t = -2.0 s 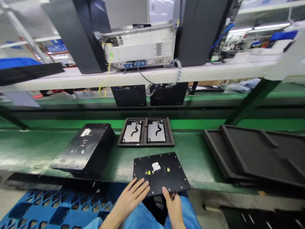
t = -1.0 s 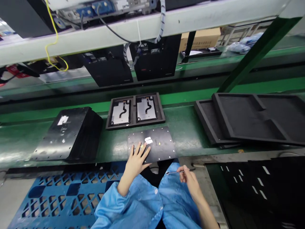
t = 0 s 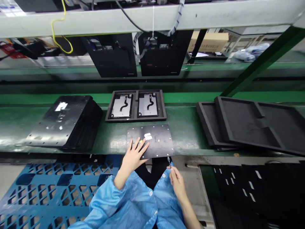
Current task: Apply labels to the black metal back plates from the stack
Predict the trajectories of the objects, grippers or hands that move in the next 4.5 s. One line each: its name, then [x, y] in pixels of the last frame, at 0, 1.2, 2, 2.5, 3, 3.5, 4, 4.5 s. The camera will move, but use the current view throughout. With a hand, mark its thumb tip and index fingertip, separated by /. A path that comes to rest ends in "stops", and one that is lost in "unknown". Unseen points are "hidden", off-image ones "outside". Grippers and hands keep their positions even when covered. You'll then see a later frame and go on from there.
black metal plate with yellow and white stickers: [150, 141] [150, 141] [150, 141] [150, 141] [150, 141] [150, 141] [150, 137] [148, 120]
thin metal pry tool: [170, 164] [170, 162] [170, 160] [170, 160] [170, 161] [170, 161] [171, 160] [170, 157]
left hand: [148, 159]/[149, 144] [148, 159]/[149, 144] [155, 134]/[151, 124] [154, 136]/[151, 125] [157, 157]/[162, 144] [155, 153]/[166, 146] [153, 149]/[163, 142] [149, 119]/[158, 118]

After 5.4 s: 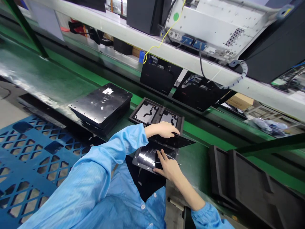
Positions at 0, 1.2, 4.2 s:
black metal plate with yellow and white stickers: [166, 140] [166, 148] [150, 151]
thin metal pry tool: hidden [252, 146] [135, 119]
display panel with black front and silver back: [155, 156] [219, 143] hidden
black foam tray with two compartments: [271, 194] hidden [163, 120]
left hand: [174, 135]/[179, 135] [169, 154]/[174, 154] unknown
right hand: [156, 169]/[158, 152] [227, 141]/[231, 143] [138, 121]/[136, 116]

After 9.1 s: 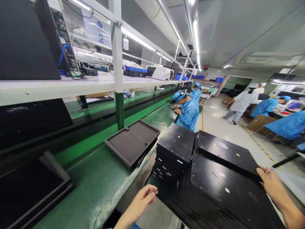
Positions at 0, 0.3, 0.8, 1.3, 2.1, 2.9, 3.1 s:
thin metal pry tool: hidden [266, 172] [266, 175] [266, 175] hidden hidden outside
left hand: [156, 194]/[157, 191] [158, 172]/[158, 171] [162, 140]/[162, 138] [164, 141]/[164, 138] [152, 155]/[149, 147] unknown

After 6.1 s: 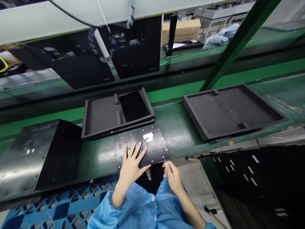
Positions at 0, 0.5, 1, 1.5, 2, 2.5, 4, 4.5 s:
left hand: [147, 164]/[147, 147] [148, 163]/[147, 148] [148, 163]/[147, 148] [146, 148]/[144, 139] [150, 137]/[143, 129] stops
right hand: [166, 164]/[163, 169] [162, 164]/[159, 171] [159, 164]/[157, 170] stops

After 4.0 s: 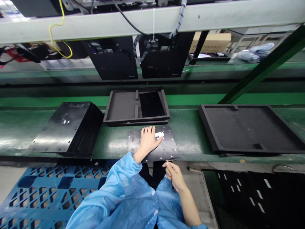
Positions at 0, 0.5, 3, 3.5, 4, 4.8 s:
black metal plate with white labels: [152, 143] [152, 143] [152, 143] [152, 143] [153, 148] [148, 126]
left hand: [162, 137]/[155, 127] [161, 136]/[155, 127] [162, 145]/[162, 131] unknown

